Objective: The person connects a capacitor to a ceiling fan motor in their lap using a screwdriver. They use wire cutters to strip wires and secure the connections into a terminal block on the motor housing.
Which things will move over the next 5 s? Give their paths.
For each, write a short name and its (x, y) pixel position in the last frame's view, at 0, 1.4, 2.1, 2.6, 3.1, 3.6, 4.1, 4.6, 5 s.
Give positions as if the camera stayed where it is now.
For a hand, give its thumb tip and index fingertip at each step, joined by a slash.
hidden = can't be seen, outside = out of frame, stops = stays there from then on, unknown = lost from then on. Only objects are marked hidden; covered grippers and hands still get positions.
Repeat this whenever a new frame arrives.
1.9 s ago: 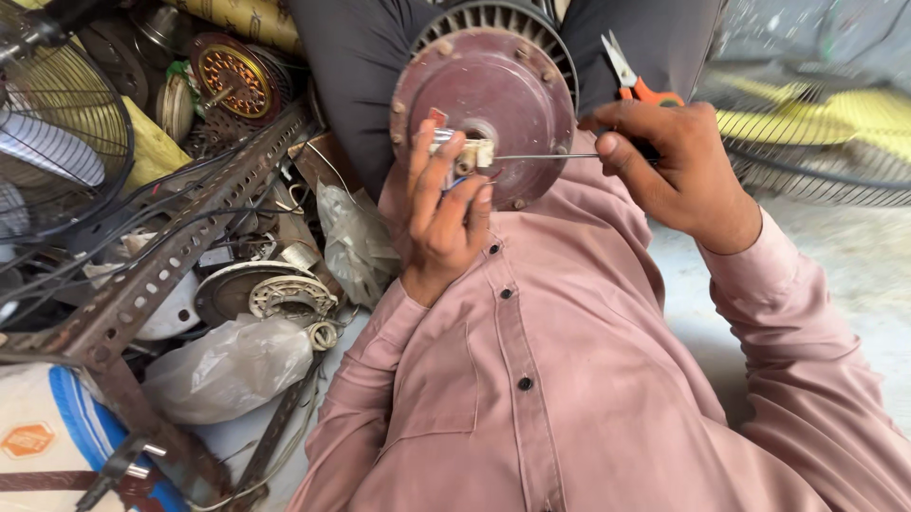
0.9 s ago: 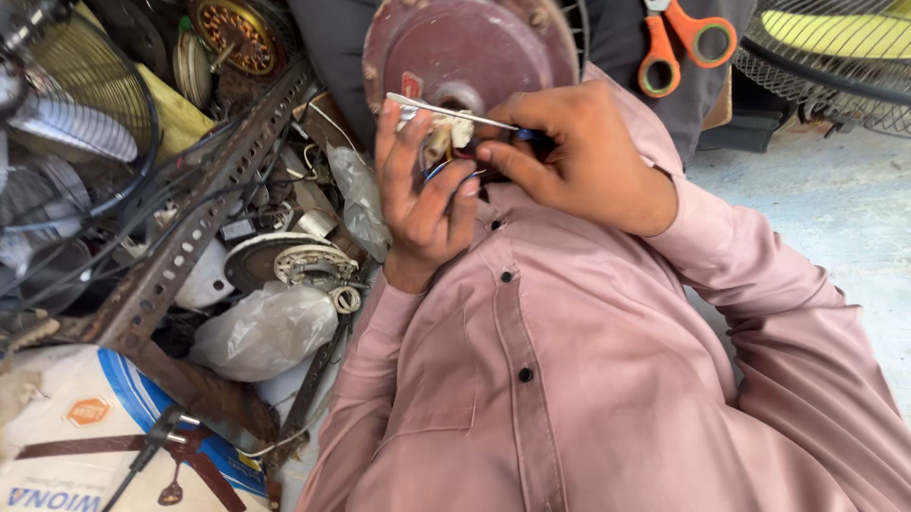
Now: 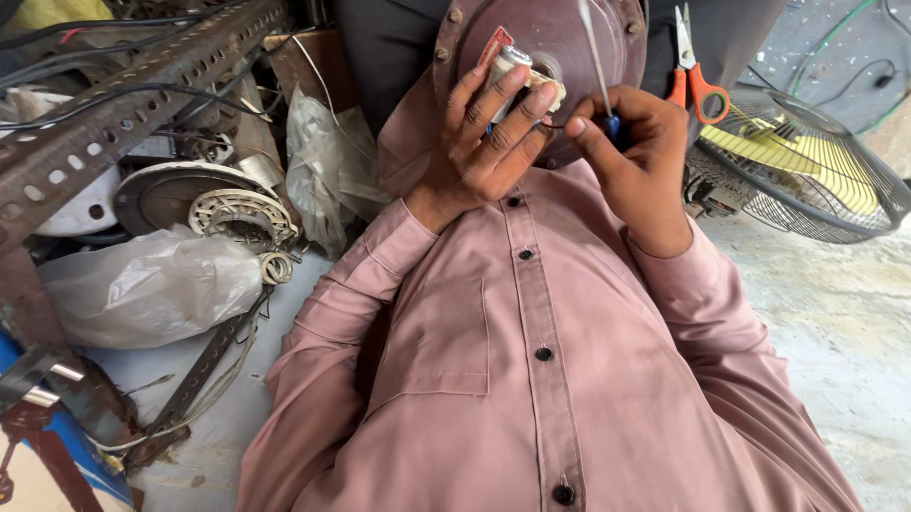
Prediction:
blue-handled screwdriver: (604, 92) (584, 102) (567, 129) (560, 126) (575, 101) (591, 97) (583, 113) (609, 102) (595, 108)
maroon ceiling fan motor with capacitor: (541, 64) (548, 59) (549, 52) stops
left hand: (542, 126)/(539, 123) (523, 129)/(534, 122) (514, 141)/(502, 122) (531, 130)/(519, 121) (530, 124)/(530, 124) (518, 119)/(528, 120) (547, 161)/(530, 143) (542, 155)/(535, 143) (542, 145)/(553, 140)
right hand: (569, 120)/(577, 125) (557, 139)/(557, 140) (548, 143)/(559, 125) (550, 135)/(553, 123) (553, 138)/(554, 130) (559, 128)/(566, 131) (556, 141)/(557, 133) (581, 136)/(579, 121) (566, 134)/(567, 130)

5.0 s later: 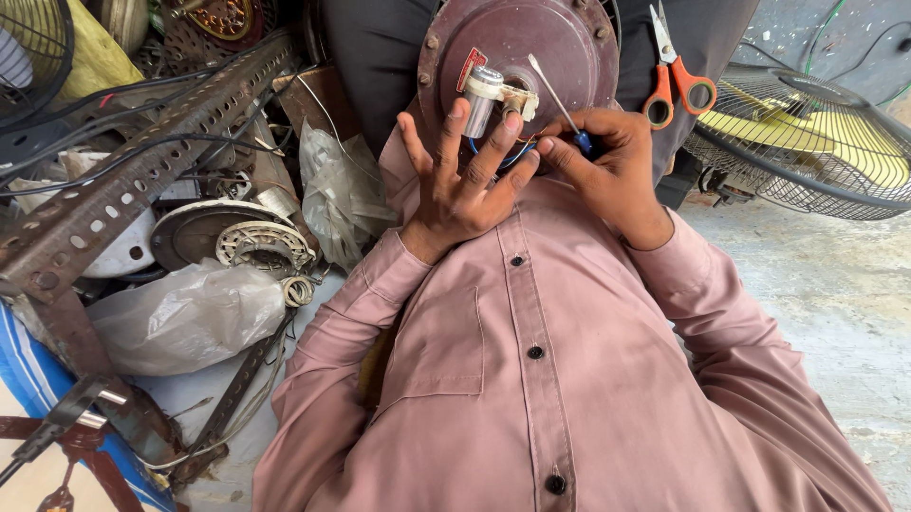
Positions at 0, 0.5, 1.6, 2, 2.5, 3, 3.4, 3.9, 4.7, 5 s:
blue-handled screwdriver: (567, 117) (562, 109) (558, 117) (611, 118) (604, 132) (606, 134) (605, 150) (562, 161) (582, 142) (573, 140)
maroon ceiling fan motor with capacitor: (518, 65) (520, 69) (523, 71) (534, 77) (532, 79) (531, 81) (532, 80) (533, 68) (516, 64) (514, 64)
left hand: (521, 157)/(531, 151) (521, 140)/(528, 129) (524, 139)/(517, 129) (524, 134)/(511, 121) (515, 137)/(493, 139) (508, 142)/(489, 135) (514, 141)/(496, 136) (522, 149)/(514, 136) (520, 138)/(519, 136) (518, 138)/(520, 133)
right hand: (541, 144)/(543, 141) (549, 139)/(552, 138) (561, 128)/(546, 120) (621, 130)/(623, 121) (611, 142)/(613, 131) (611, 138)/(613, 129) (615, 164)/(621, 149) (558, 159)/(546, 139) (534, 144)/(545, 135) (533, 143)/(538, 137)

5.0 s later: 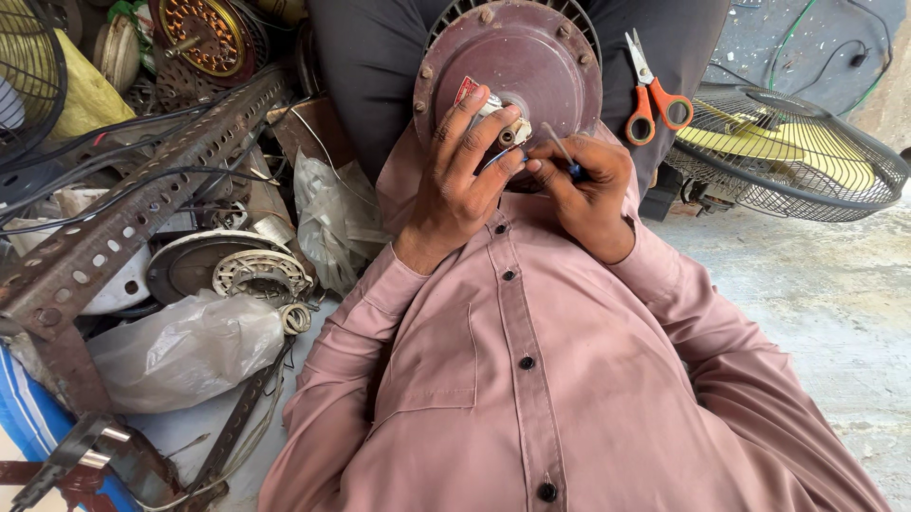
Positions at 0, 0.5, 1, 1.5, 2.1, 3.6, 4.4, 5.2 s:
blue-handled screwdriver: (567, 156) (550, 160) (590, 147) (605, 142) (590, 155) (564, 121) (582, 124) (624, 145)
maroon ceiling fan motor with capacitor: (508, 88) (508, 90) (512, 93) (519, 116) (513, 128) (531, 111) stops
left hand: (515, 157)/(517, 152) (519, 159)/(518, 152) (515, 161)/(511, 146) (513, 155)/(491, 160) (510, 155)/(489, 158) (513, 147)/(491, 151) (510, 149)/(486, 151) (509, 152)/(484, 153)
right hand: (529, 161)/(534, 155) (533, 161)/(537, 147) (568, 164)/(577, 133) (616, 149)/(612, 144) (604, 163)/(601, 153) (575, 107)/(566, 108) (592, 127)/(584, 121) (622, 162)/(626, 150)

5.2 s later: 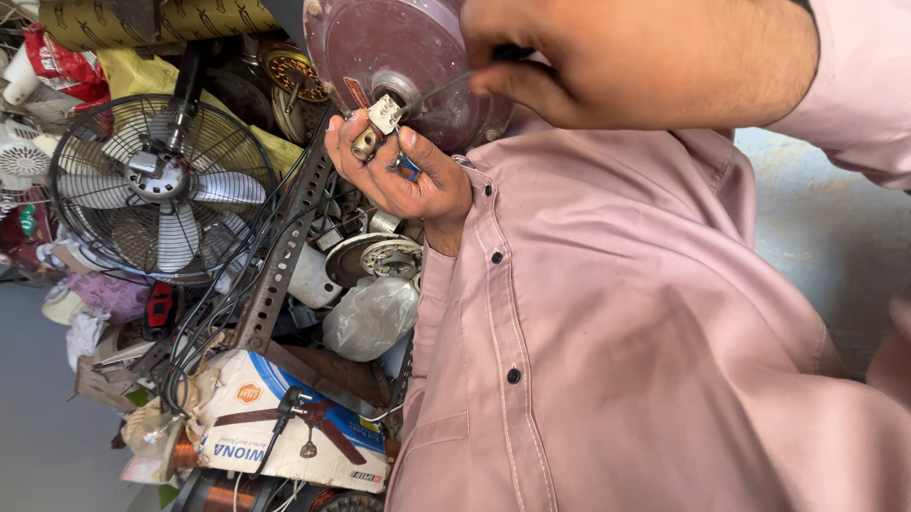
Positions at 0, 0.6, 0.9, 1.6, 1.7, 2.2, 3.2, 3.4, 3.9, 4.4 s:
blue-handled screwdriver: (477, 71) (475, 69) (480, 78) (481, 70) (478, 78) (476, 92) (467, 83) (474, 72) (484, 79) (493, 71)
maroon ceiling fan motor with capacitor: (408, 60) (408, 65) (407, 71) (407, 65) (405, 68) (404, 70) (401, 51) (400, 52) (393, 47) (387, 50)
left hand: (401, 132)/(399, 134) (403, 133)/(403, 134) (403, 133)/(405, 134) (405, 132)/(406, 135) (406, 130)/(407, 134) (410, 128)/(407, 133) (411, 124)/(408, 129) (412, 124)/(410, 127) (412, 120)/(408, 120) (413, 116)/(409, 118)
right hand: (479, 101)/(496, 67) (510, 87)/(498, 58) (495, 105)/(501, 70) (505, 80)/(522, 36) (513, 93)/(518, 48) (500, 113)/(513, 64) (489, 95)/(504, 59) (496, 79)/(526, 45) (563, 72)/(494, 56) (530, 89)/(512, 71)

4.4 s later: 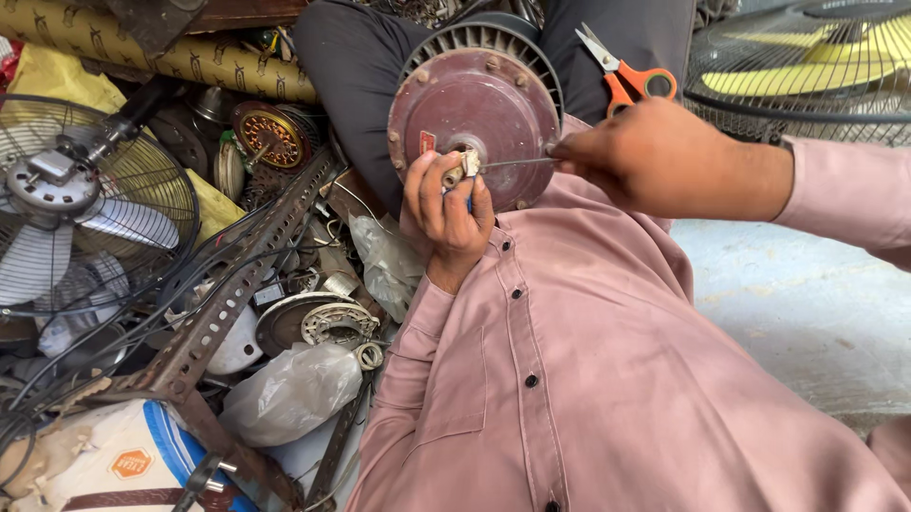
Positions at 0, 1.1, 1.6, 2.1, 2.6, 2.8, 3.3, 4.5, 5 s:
blue-handled screwdriver: (552, 159) (546, 124) (491, 152) (497, 176) (466, 194) (469, 191) (468, 183) (494, 183) (489, 144)
maroon ceiling fan motor with capacitor: (474, 125) (468, 126) (450, 131) (437, 134) stops
left hand: (478, 175)/(468, 178) (487, 186)/(472, 179) (472, 215)/(439, 190) (464, 212)/(457, 196) (437, 213)/(437, 200) (445, 220)/(446, 208) (458, 231)/(456, 218) (450, 195)/(446, 185) (446, 197)/(442, 195)
right hand: (580, 175)/(563, 164) (550, 156)/(545, 144) (495, 172)/(495, 157) (489, 193)/(485, 175) (470, 207)/(463, 186) (470, 203)/(464, 188) (471, 191)/(472, 181) (491, 193)/(493, 184) (485, 185)/(491, 186)

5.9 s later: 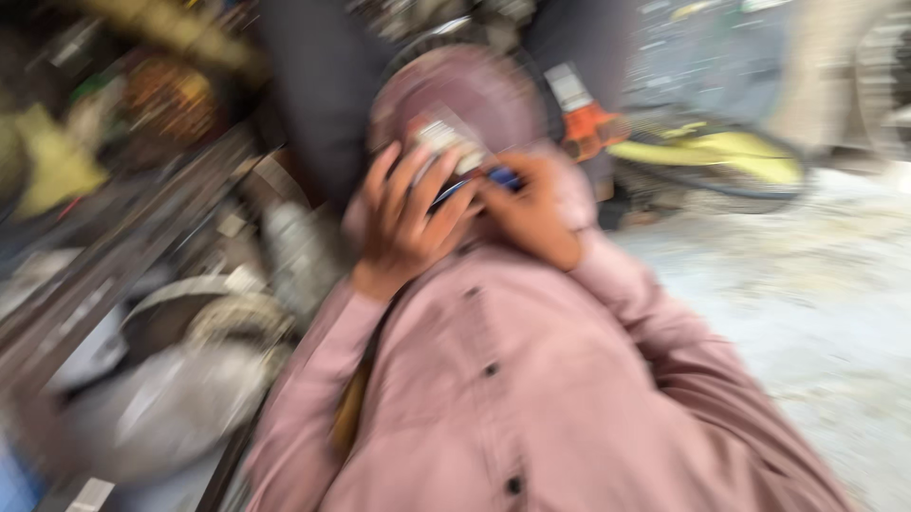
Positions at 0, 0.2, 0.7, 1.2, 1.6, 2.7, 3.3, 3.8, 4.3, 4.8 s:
blue-handled screwdriver: (491, 174) (488, 170) (490, 157) (478, 150) (523, 134) (534, 169) (535, 167) (531, 173) (553, 167) (541, 164)
maroon ceiling fan motor with capacitor: (458, 121) (457, 124) (456, 124) (449, 127) (452, 130) (456, 135) (450, 142) stops
left hand: (471, 199)/(468, 183) (475, 184)/(475, 180) (469, 175)/(463, 162) (465, 180)/(454, 179) (461, 180)/(447, 185) (447, 185)/(437, 196) (443, 186)/(436, 197) (442, 185)/(435, 196) (441, 186)/(434, 196) (451, 187)/(442, 190)
right hand: (476, 188)/(478, 173) (482, 185)/(478, 170) (489, 180)/(485, 166) (486, 178)/(489, 175) (539, 145)/(541, 138) (543, 176)/(540, 169) (540, 187)/(549, 166) (535, 185)/(541, 177) (542, 175)/(569, 140) (547, 169)/(558, 158)

